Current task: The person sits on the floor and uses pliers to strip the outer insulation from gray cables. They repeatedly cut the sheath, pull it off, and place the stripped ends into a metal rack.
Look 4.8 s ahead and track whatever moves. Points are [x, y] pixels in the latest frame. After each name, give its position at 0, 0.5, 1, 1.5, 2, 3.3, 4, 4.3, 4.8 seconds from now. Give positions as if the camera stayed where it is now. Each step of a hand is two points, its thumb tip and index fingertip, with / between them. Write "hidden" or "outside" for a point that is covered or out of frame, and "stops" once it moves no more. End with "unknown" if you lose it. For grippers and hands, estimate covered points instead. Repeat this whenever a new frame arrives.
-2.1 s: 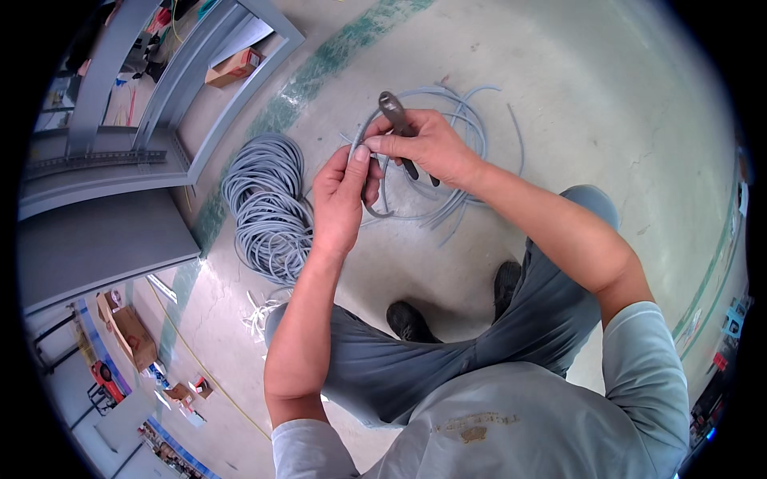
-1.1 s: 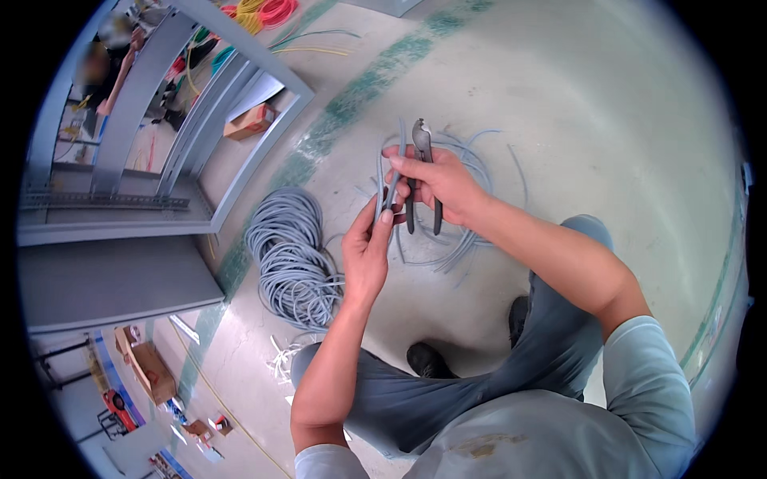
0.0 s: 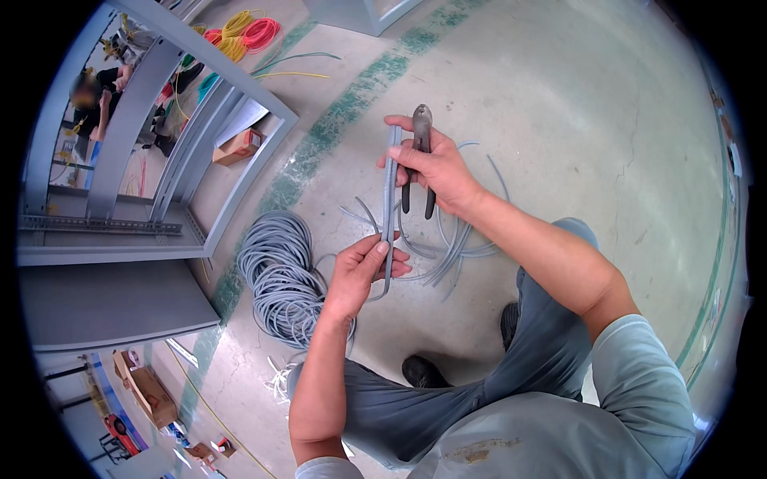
black-handled cutting pliers: [421, 151] [421, 147] [409, 171] [381, 242] [389, 237] [384, 250] [381, 251] [388, 229] [403, 181]
short gray cable piece: [388, 192] [392, 198] [314, 216] [314, 218] [321, 219] [351, 221] [346, 221] [331, 213] [338, 211]
short gray cable piece: hidden hidden hidden hidden hidden hidden [352, 221] [337, 214] [343, 212]
free end of long coiled gray cable: [393, 198] [398, 205] [326, 226] [327, 229] [335, 232] [364, 241] [387, 323] stops
left hand: [384, 241]/[398, 236] [398, 266]/[410, 261] [320, 219]/[334, 219] [320, 219]/[332, 220] [329, 218]/[342, 220] [356, 221]/[366, 224] [352, 218]/[363, 221] [336, 215]/[346, 214] [347, 222]/[353, 223]
right hand: [393, 148]/[389, 124] [395, 145]/[388, 125] [387, 190]/[379, 188] [392, 255]/[376, 245] [408, 251]/[377, 238] [412, 247]/[386, 236] [392, 253]/[391, 243] [393, 242]/[399, 235] [382, 191]/[384, 193]

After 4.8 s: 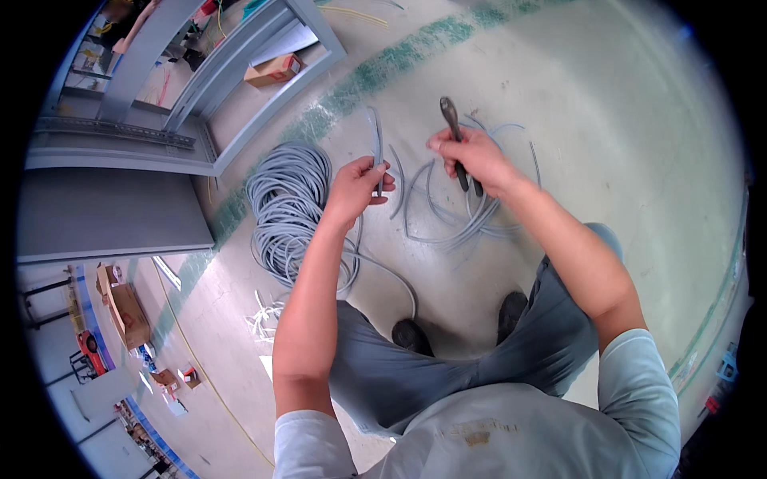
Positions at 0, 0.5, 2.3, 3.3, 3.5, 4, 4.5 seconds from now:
black-handled cutting pliers: [457, 138] [473, 128] hidden hidden hidden hidden hidden
short gray cable piece: [376, 151] [400, 182] hidden hidden hidden hidden hidden
short gray cable piece: [381, 153] [408, 184] hidden hidden hidden hidden hidden
left hand: [384, 165]/[389, 168] [402, 205]/[398, 209] unknown
right hand: [433, 141]/[432, 145] [450, 136]/[452, 145] unknown

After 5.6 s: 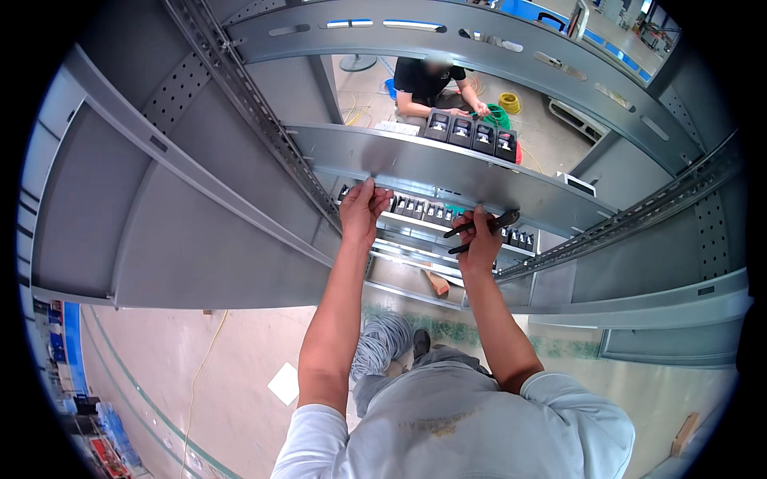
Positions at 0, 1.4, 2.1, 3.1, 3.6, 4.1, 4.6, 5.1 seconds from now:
black-handled cutting pliers: [487, 228] [484, 224] [476, 250] [405, 466] [426, 475] [430, 448] [436, 416] [434, 412]
short gray cable piece: [424, 193] [421, 193] [411, 233] [380, 463] [400, 475] [414, 446] [427, 415] [422, 411]
free end of long coiled gray cable: hidden hidden hidden [395, 397] [395, 397] [395, 397] [393, 392] [418, 413]
left hand: [368, 180]/[374, 185] [362, 179]/[368, 183] [350, 222]/[358, 221] [366, 464]/[365, 463] [386, 475]/[386, 475] [390, 416]/[394, 413] [387, 389]/[390, 386] [411, 412]/[412, 412]
right hand: [480, 208]/[478, 215] [476, 206]/[476, 213] [469, 234]/[466, 235] [395, 462]/[396, 463] [418, 472]/[418, 471] [422, 444]/[423, 446] [427, 414]/[429, 414] [424, 413]/[427, 404]

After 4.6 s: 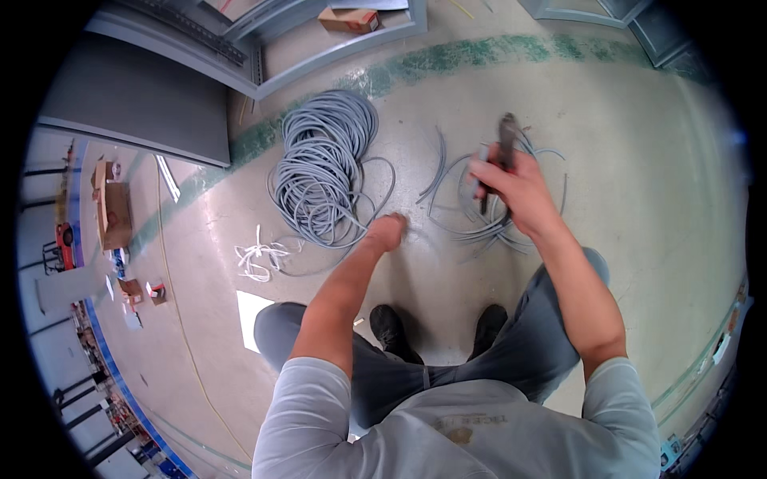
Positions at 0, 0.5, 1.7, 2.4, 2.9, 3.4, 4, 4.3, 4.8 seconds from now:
black-handled cutting pliers: [503, 156] [490, 145] [509, 142] [510, 139] [426, 190] [416, 195] [418, 208] [434, 186] [438, 174]
short gray cable piece: [479, 170] [457, 174] [459, 190] [409, 163] [366, 118] [387, 126] [396, 141] [388, 146] [420, 147]
free end of long coiled gray cable: [407, 230] [447, 177] [456, 186] [403, 167] [380, 163] [396, 173] [403, 180] [405, 192] [431, 163]
left hand: [396, 232]/[398, 225] [434, 199]/[440, 203] [449, 193]/[464, 201] [412, 152]/[427, 160] [378, 126]/[390, 128] [397, 131]/[411, 136] [397, 127]/[410, 145] [413, 146]/[395, 164] [426, 171]/[424, 174]
right hand: [475, 161]/[481, 166] [463, 160]/[454, 137] [474, 148]/[475, 146] [492, 131]/[485, 135] [438, 205]/[423, 186] [445, 207]/[414, 177] [417, 215]/[418, 202] [427, 196]/[434, 189] [427, 186]/[430, 178]

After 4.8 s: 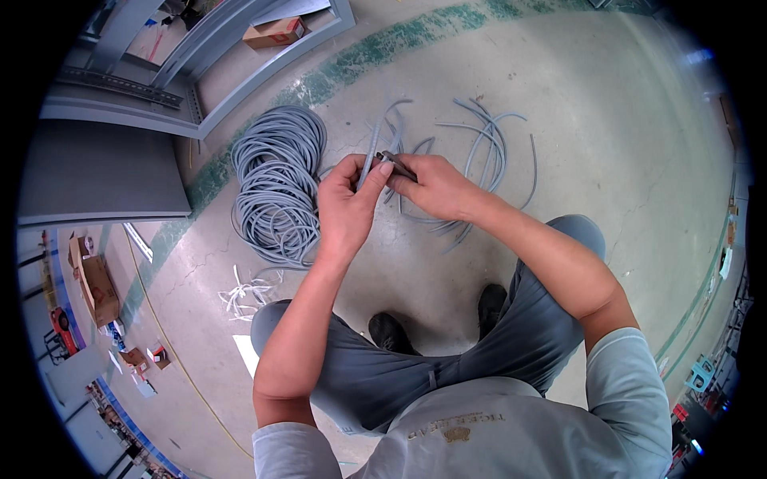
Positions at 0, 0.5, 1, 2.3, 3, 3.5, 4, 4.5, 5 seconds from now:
black-handled cutting pliers: [399, 168] [398, 170] [402, 171] [400, 168] [401, 176] [397, 172] [399, 172] [399, 169] [421, 153]
right hand: [390, 183]/[392, 173] [410, 188]/[392, 171] [414, 189]/[397, 167] [395, 183]/[398, 169] [412, 195]/[396, 177] [422, 194]/[397, 160] [411, 191]/[399, 168] [392, 181]/[397, 174] [390, 167]/[387, 158]

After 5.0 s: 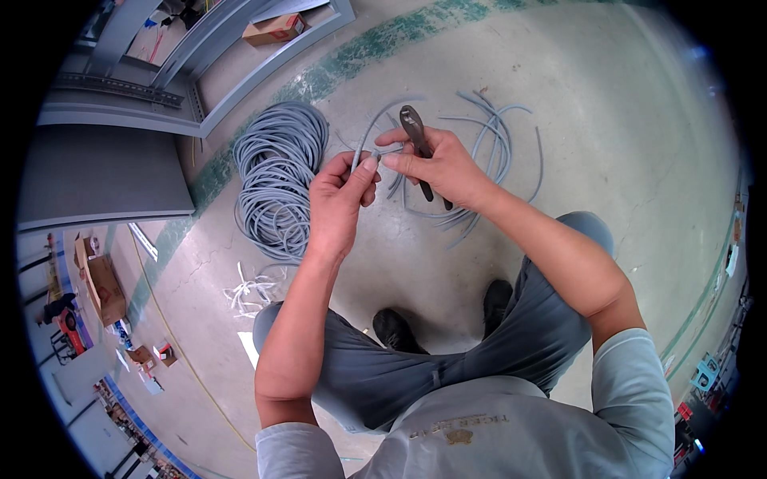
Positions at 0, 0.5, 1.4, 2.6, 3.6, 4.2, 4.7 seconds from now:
black-handled cutting pliers: [421, 147] [471, 121] [485, 104] [394, 136] [329, 135] [342, 142] [387, 107]
short gray cable piece: [364, 137] [407, 142] [421, 147] [385, 126] [299, 191] [315, 194] [356, 177]
free end of long coiled gray cable: [386, 151] [417, 152] [424, 160] [267, 147] [286, 191] [306, 191] [347, 180]
left hand: [370, 162]/[375, 161] [397, 184]/[405, 178] [404, 173]/[396, 171] [280, 165]/[296, 168] [290, 211]/[308, 205] [312, 211]/[326, 206] [361, 239]/[374, 234]
right hand: [389, 162]/[386, 154] [448, 103]/[441, 110] [459, 93]/[458, 100] [397, 148]/[396, 143] [283, 156]/[266, 143] [307, 160]/[309, 163] [354, 90]/[364, 98]

